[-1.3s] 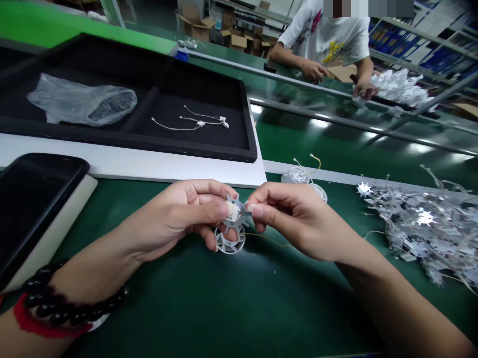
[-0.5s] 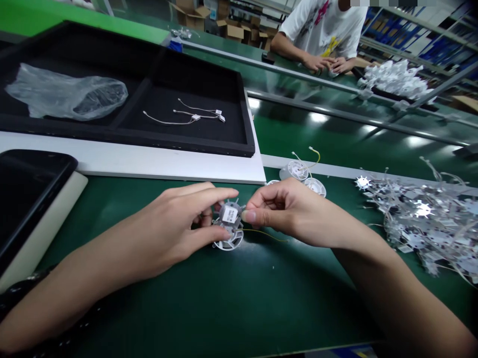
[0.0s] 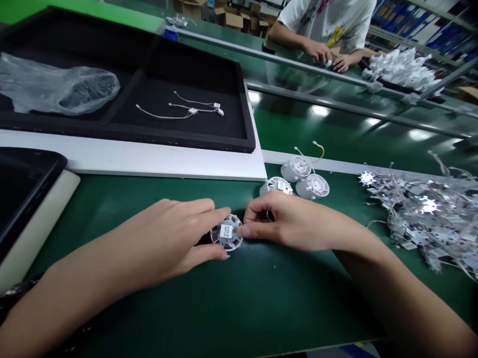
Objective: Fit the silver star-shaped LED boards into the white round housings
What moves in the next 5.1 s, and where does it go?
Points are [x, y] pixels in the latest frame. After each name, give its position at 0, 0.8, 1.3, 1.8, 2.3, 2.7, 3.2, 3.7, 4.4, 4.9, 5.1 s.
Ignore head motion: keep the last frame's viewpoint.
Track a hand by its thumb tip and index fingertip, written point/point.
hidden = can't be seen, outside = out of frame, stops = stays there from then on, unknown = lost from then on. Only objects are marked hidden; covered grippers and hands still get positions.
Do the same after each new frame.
white round housing: [226, 233] [227, 234] [220, 228] [191, 199] [191, 198] [180, 216] [167, 211] [153, 206] stops
white round housing with LED board: [276, 189] [276, 189] [276, 189] [276, 189] [239, 201] [235, 203] [221, 197] [187, 187] stops
white round housing: [313, 187] [313, 187] [313, 187] [313, 187] [313, 187] [316, 186] [301, 202] [272, 237] [257, 254] stops
silver star-shaped LED board: [228, 232] [228, 233] [221, 229] [190, 196] [190, 195] [180, 197] [167, 200] [152, 204] stops
left hand: [216, 252]/[228, 222] [230, 248]/[236, 223] [228, 244]/[235, 224] [202, 204]/[215, 180] [211, 212]/[224, 180] [215, 228]/[230, 192] [224, 232]/[225, 207] [248, 242]/[252, 238] [259, 269]/[248, 263] [248, 263]/[255, 263] unknown
right hand: [237, 240]/[254, 241] [247, 230]/[246, 242] [244, 231]/[244, 240] [331, 177]/[326, 179] [247, 216]/[244, 190] [308, 185]/[315, 168] [290, 207]/[292, 187] [276, 233]/[273, 234] [266, 227]/[275, 235] [284, 213]/[292, 226] [367, 174]/[369, 177]

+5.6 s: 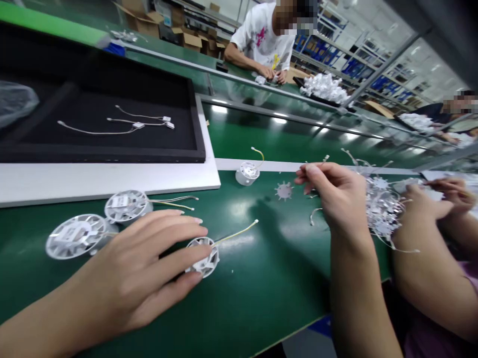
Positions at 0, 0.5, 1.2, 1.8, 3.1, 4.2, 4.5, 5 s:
white round housing: [201, 257] [188, 265] stops
silver star-shaped LED board: [284, 191] [205, 258] [212, 248] [199, 256] [201, 264] [197, 266] [197, 270] [198, 269]
left hand: [190, 261]/[211, 254] [204, 281]/[216, 225] [186, 254]/[212, 231] [209, 285]/[207, 209] [196, 258]/[204, 247] [200, 246]/[208, 247] [205, 257]/[208, 253] [204, 263]/[210, 252]
right hand: [304, 166]/[297, 173] [261, 218]/[254, 228] [209, 264]/[210, 226] [218, 252]/[205, 230] [208, 265]/[210, 272] [200, 269]/[205, 281] [196, 279]/[208, 280] [201, 269]/[205, 286]

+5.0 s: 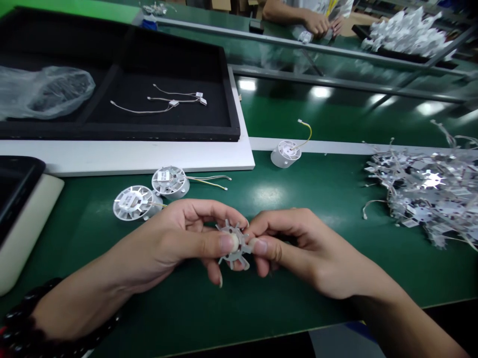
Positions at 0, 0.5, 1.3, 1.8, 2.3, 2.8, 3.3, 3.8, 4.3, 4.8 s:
white round housing: [237, 244] [237, 244] [237, 244] [237, 244] [230, 231] [230, 232] stops
silver star-shaped LED board: [235, 246] [234, 246] [247, 213] [241, 225] [233, 230] stops
left hand: [249, 243]/[252, 232] [246, 240]/[246, 233] [245, 256]/[239, 200] [239, 251]/[240, 207] [231, 239]/[234, 221] [229, 240]/[236, 223] [232, 237]/[239, 226] [235, 246]/[243, 214] [238, 243]/[245, 219] [244, 253]/[255, 243]
right hand: [242, 247]/[245, 263] [242, 239]/[247, 261] [249, 221]/[261, 227] [244, 220]/[261, 237] [236, 230]/[260, 241] [235, 232]/[261, 244] [236, 232]/[262, 244] [240, 239]/[259, 247] [252, 228]/[258, 243] [290, 171]/[288, 171]

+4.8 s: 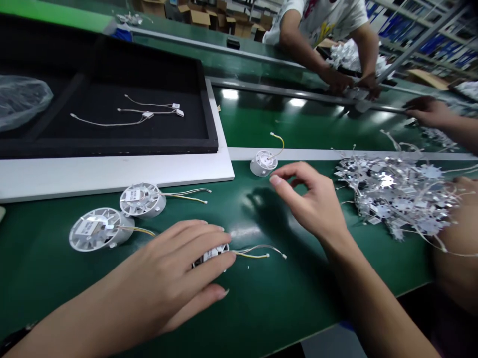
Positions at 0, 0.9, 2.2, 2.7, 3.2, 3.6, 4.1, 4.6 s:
white round housing: [211, 255] [195, 278] stops
white round housing: [264, 163] [228, 229] hidden [214, 224] [216, 229] [218, 233] stops
silver star-shaped LED board: [211, 253] [191, 283] stops
silver star-shaped LED board: hidden hidden hidden hidden [261, 191] [198, 259] [194, 234] [193, 232]
silver star-shaped LED board: hidden hidden hidden hidden [287, 143] [230, 151] [230, 151] [234, 142]
left hand: [223, 275]/[235, 261] [226, 285]/[230, 253] unknown
right hand: [267, 182]/[265, 183] [233, 206]/[228, 200] [356, 171]/[347, 165] [359, 173]/[352, 175] [322, 162]/[327, 167] unknown

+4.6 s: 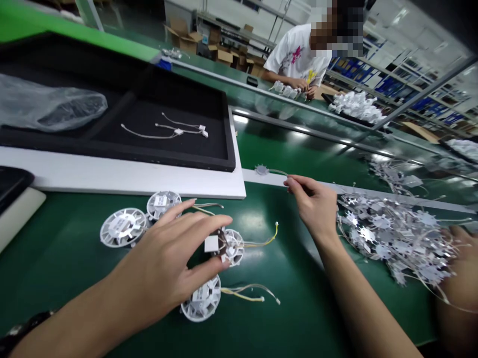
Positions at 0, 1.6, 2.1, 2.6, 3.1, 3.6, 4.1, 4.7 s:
silver star-shaped LED board: [217, 242] hidden hidden hidden [219, 250] [229, 237] [229, 239] [232, 236]
silver star-shaped LED board: [261, 170] [294, 194] stops
right hand: [291, 179]/[288, 179] [233, 131]/[234, 136] [234, 128]/[231, 134] [245, 126]/[244, 128] [250, 257]/[232, 210] [247, 236]/[238, 253] [243, 236]/[238, 250] [242, 239]/[235, 245]

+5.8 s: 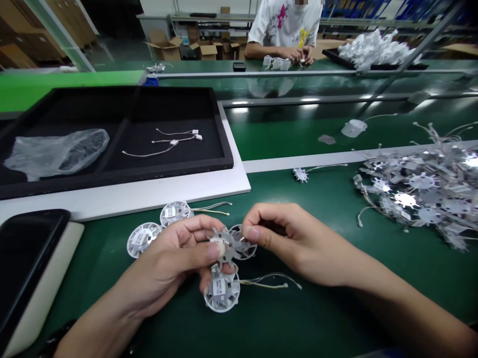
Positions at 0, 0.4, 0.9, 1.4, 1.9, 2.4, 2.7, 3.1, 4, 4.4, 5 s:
silver star-shaped LED board: [225, 247] [232, 239] [232, 233] [229, 227] [233, 235] [229, 239] [229, 233] [227, 231] [232, 235] [242, 238] [242, 240]
left hand: [230, 244]/[225, 235] [237, 240]/[230, 223] [233, 238]/[230, 213] [230, 236]/[230, 229] [226, 233]/[237, 223] [233, 238]/[237, 232] [230, 233]/[232, 226] [233, 238]/[234, 227] [235, 234]/[223, 225] [244, 249]/[240, 223] [240, 250]/[244, 226]
right hand: [239, 230]/[249, 246] [235, 243]/[246, 251] [248, 241]/[243, 247] [234, 245]/[240, 244] [235, 258]/[249, 254] [236, 248]/[249, 261] [235, 245]/[239, 251] [237, 245]/[240, 246] [240, 245]/[244, 252] [247, 237]/[263, 245] [247, 241]/[264, 245]

